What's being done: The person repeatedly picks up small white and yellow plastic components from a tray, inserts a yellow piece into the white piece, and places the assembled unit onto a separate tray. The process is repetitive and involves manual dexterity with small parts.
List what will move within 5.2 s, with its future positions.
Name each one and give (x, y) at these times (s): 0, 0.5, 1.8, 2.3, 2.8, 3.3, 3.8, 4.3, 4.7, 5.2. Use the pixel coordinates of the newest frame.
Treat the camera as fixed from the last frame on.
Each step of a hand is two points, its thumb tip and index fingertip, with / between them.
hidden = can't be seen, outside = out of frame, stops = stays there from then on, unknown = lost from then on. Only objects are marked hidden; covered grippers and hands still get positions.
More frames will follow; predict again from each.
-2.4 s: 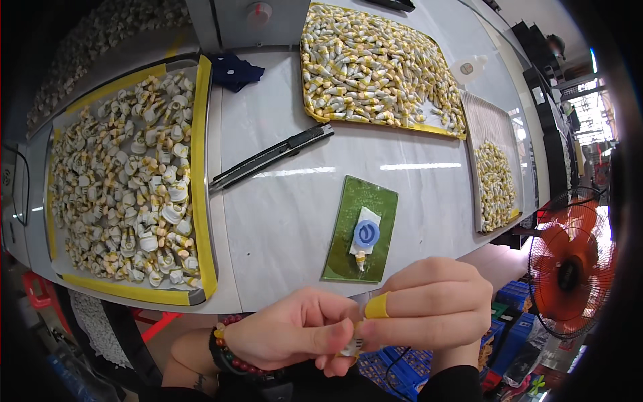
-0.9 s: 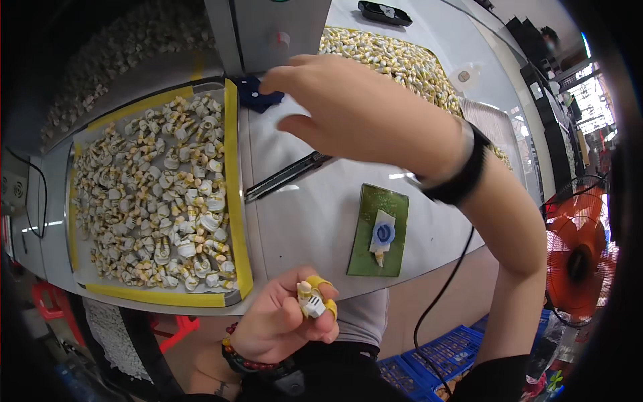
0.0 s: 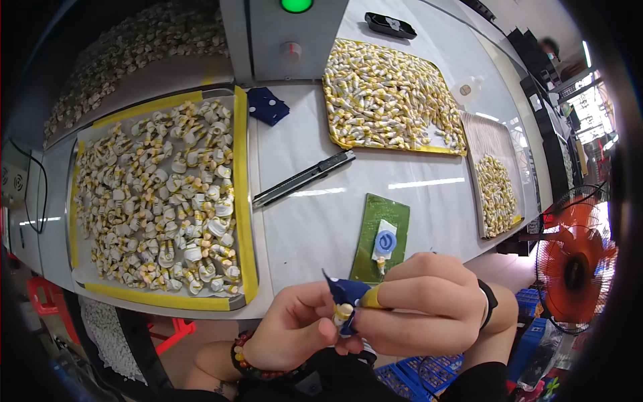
white and yellow figurine body: (343, 315) (369, 313) (355, 331) (336, 321) (325, 315) (328, 299) (323, 321) (334, 334) (360, 340) (364, 348)
navy polka-dot cloth: (347, 295) (376, 296) (372, 143) (319, 132) stops
small white and yellow figurine limb: hidden hidden hidden hidden (504, 187) (485, 201) (454, 223) (401, 252) (375, 325) (368, 336)
left hand: (320, 329)/(350, 314) (360, 324)/(368, 313) (339, 337)/(368, 322) (310, 323)/(355, 309) (300, 319)/(341, 306) (295, 300)/(343, 290) (312, 343)/(326, 301) (345, 358)/(328, 310) (361, 349)/(359, 319) (360, 354)/(357, 329)
right hand: (369, 317)/(361, 315) (388, 318)/(385, 324) (378, 127)/(368, 117) (428, 111)/(423, 99) (494, 188)/(492, 176) (502, 174)/(500, 168) (411, 259)/(404, 246) (415, 261)/(414, 247) (381, 324)/(395, 322) (371, 334)/(385, 332)

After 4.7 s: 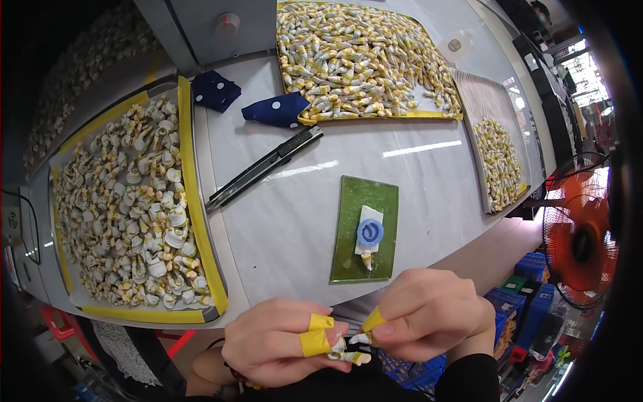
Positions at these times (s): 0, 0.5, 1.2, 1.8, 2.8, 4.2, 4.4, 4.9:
white and yellow figurine body: (345, 353) (349, 362) (355, 369) (354, 376) (345, 357) (359, 360) (364, 365) (310, 382)
small white and yellow figurine limb: (360, 339) (352, 351) (359, 362) hidden (358, 372) (372, 373) (376, 375) hidden
left hand: (348, 360)/(340, 332) (347, 365)/(338, 344) (339, 362)/(341, 347) (346, 366)/(344, 351) (343, 369)/(349, 347) (353, 368)/(351, 352) (359, 371)/(351, 354) (296, 373)/(297, 363)
right hand: (368, 335)/(382, 337) (356, 347)/(370, 348) (373, 356)/(367, 355) (380, 359)/(386, 361) (357, 366)/(355, 354) (369, 358)/(373, 355) (372, 358)/(373, 358) (356, 375)/(365, 358)

